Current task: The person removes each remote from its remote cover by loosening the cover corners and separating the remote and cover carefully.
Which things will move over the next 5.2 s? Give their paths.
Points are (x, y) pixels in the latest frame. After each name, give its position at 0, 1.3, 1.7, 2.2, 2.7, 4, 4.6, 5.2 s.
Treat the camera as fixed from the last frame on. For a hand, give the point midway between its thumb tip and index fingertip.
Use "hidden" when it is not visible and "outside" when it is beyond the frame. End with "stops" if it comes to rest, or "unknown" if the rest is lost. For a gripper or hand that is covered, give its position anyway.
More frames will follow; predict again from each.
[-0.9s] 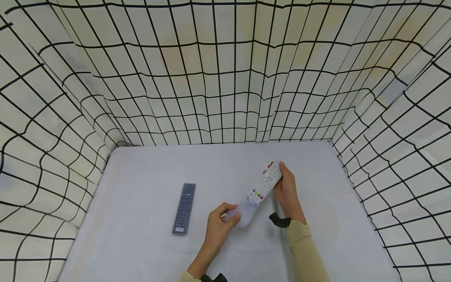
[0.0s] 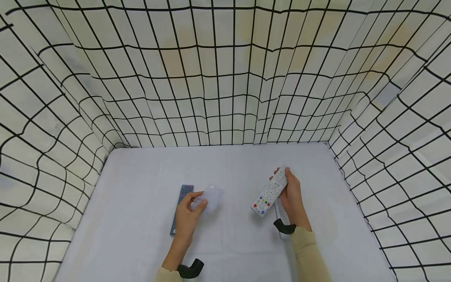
white remote with colored buttons: (271, 192) (270, 198) (269, 199) (266, 200) (260, 197) (251, 193) (246, 199) (241, 204)
translucent silicone remote cover: (208, 200) (222, 168) (222, 169) (223, 168) (219, 167) stops
left hand: (198, 196) (211, 164) (210, 166) (209, 160) (218, 175) (221, 189) (225, 174) (230, 176)
right hand: (275, 167) (273, 172) (272, 173) (269, 172) (265, 171) (263, 187) (250, 209) (239, 217)

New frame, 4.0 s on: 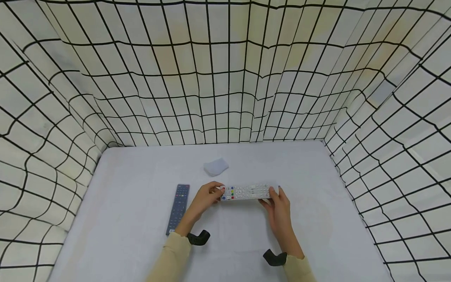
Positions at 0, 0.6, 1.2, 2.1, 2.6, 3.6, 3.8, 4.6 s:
white remote with colored buttons: (247, 192) (242, 198) (238, 203) stops
left hand: (217, 188) (221, 173) (227, 175) (224, 177) (194, 190) (162, 225) (162, 224) (167, 213)
right hand: (260, 186) (246, 208) (236, 215) (234, 217) (229, 211) (171, 225) (170, 226) (176, 217)

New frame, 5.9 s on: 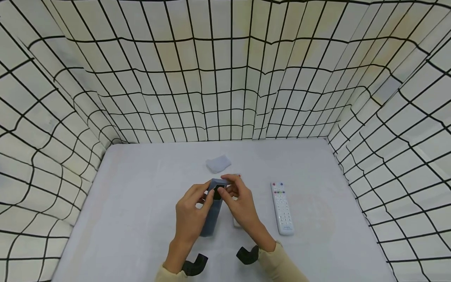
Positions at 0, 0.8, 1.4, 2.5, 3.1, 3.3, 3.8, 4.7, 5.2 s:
black remote: (213, 208) (215, 207) (218, 210) (217, 201) (206, 208) (206, 208) (204, 214) (215, 210) (216, 201)
translucent silicone remote cover: (213, 209) (214, 209) (217, 213) (216, 200) (206, 207) (206, 208) (201, 215) (210, 210) (214, 206)
left hand: (205, 187) (211, 191) (215, 197) (213, 198) (210, 197) (210, 198) (211, 201) (217, 200) (206, 194)
right hand: (211, 183) (217, 182) (221, 182) (219, 190) (219, 195) (216, 196) (217, 200) (223, 194) (218, 189)

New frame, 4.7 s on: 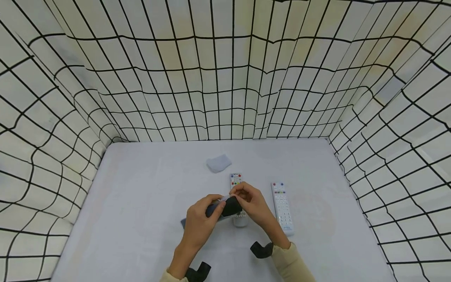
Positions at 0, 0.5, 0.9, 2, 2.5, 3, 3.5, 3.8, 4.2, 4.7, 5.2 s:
black remote: (216, 211) (216, 202) (209, 198) (204, 195) (203, 196) (204, 195) (204, 196) (204, 195) (205, 189) (204, 191) (205, 193)
translucent silicone remote cover: (211, 211) (214, 207) (209, 203) stops
left hand: (217, 200) (206, 193) (197, 189) (189, 184) (188, 188) (189, 193) (188, 198) (189, 199) stops
right hand: (223, 194) (218, 189) (210, 186) (203, 184) (203, 189) (204, 191) (205, 197) (205, 197) (206, 196) (206, 199) (206, 200)

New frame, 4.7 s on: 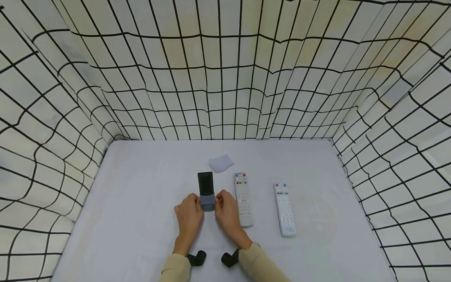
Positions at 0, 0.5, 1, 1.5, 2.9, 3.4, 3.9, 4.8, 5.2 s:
black remote: (206, 191) (207, 192) (208, 194) (219, 190) (247, 175) (249, 175) (252, 176) (253, 181) (258, 179)
translucent silicone remote cover: (208, 203) (208, 203) (208, 204) (211, 201) (235, 181) (237, 182) (240, 183) (239, 189) (245, 187)
left hand: (191, 200) (192, 201) (192, 201) (197, 197) (216, 192) (220, 195) stops
right hand: (208, 199) (209, 200) (207, 193) (213, 183) (253, 163) (256, 163) (260, 162) (260, 168) (264, 165)

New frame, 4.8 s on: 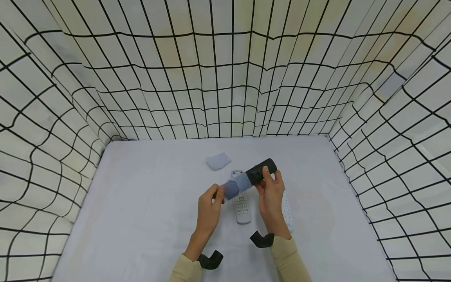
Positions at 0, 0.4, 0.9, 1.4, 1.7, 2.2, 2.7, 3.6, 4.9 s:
black remote: (249, 179) (254, 176) (252, 174) (249, 178) (242, 182) (237, 196) (231, 202) (227, 203) (225, 206)
translucent silicone remote cover: (236, 186) (242, 184) (241, 184) (236, 187) (226, 185) (225, 185) (222, 186) (219, 187) (216, 191)
left hand: (216, 192) (219, 192) (218, 195) (215, 196) (207, 185) (208, 176) (207, 176) (203, 172) (199, 180)
right hand: (256, 165) (260, 162) (257, 158) (256, 165) (251, 178) (236, 197) (226, 203) (223, 205) (221, 209)

